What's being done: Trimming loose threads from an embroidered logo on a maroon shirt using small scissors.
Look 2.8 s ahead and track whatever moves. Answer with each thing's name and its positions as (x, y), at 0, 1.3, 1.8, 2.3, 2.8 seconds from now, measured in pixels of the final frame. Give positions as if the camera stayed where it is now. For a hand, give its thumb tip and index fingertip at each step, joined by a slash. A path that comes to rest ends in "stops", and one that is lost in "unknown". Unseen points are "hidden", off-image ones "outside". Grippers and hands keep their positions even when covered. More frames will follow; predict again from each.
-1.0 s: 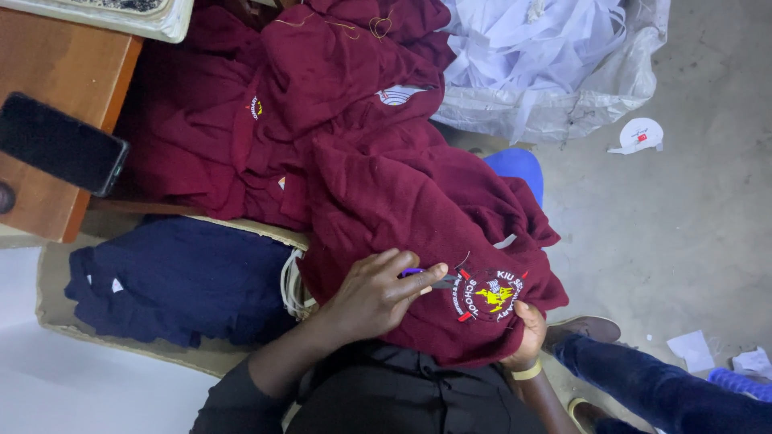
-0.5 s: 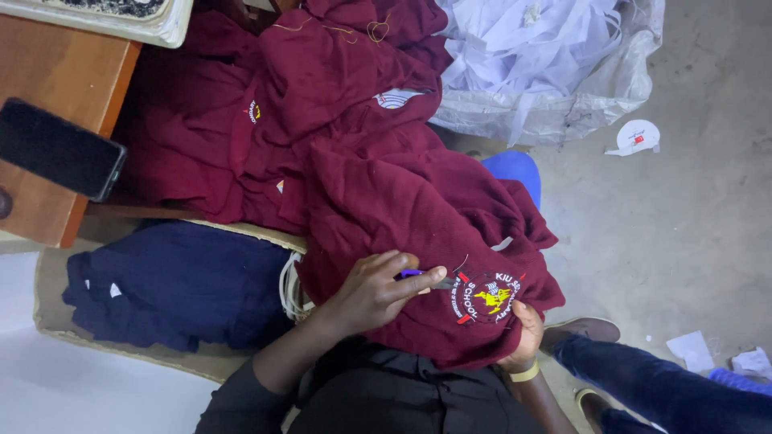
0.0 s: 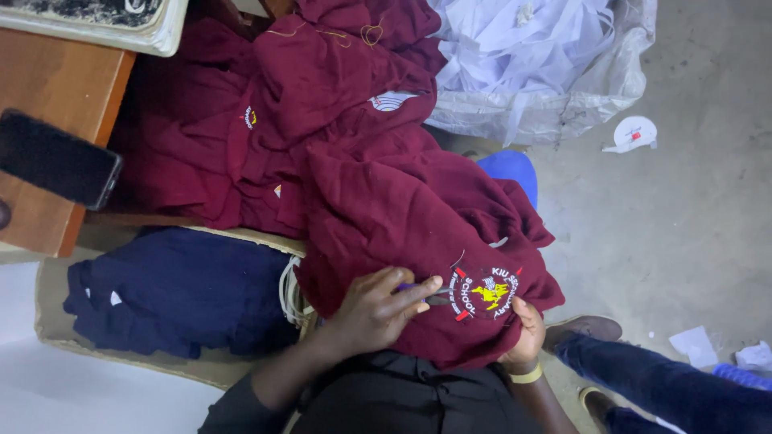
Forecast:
left hand: (426, 303)/(438, 278) (404, 290)/(437, 283) (407, 297)/(435, 285) (432, 297)/(441, 276) (429, 299)/(441, 277)

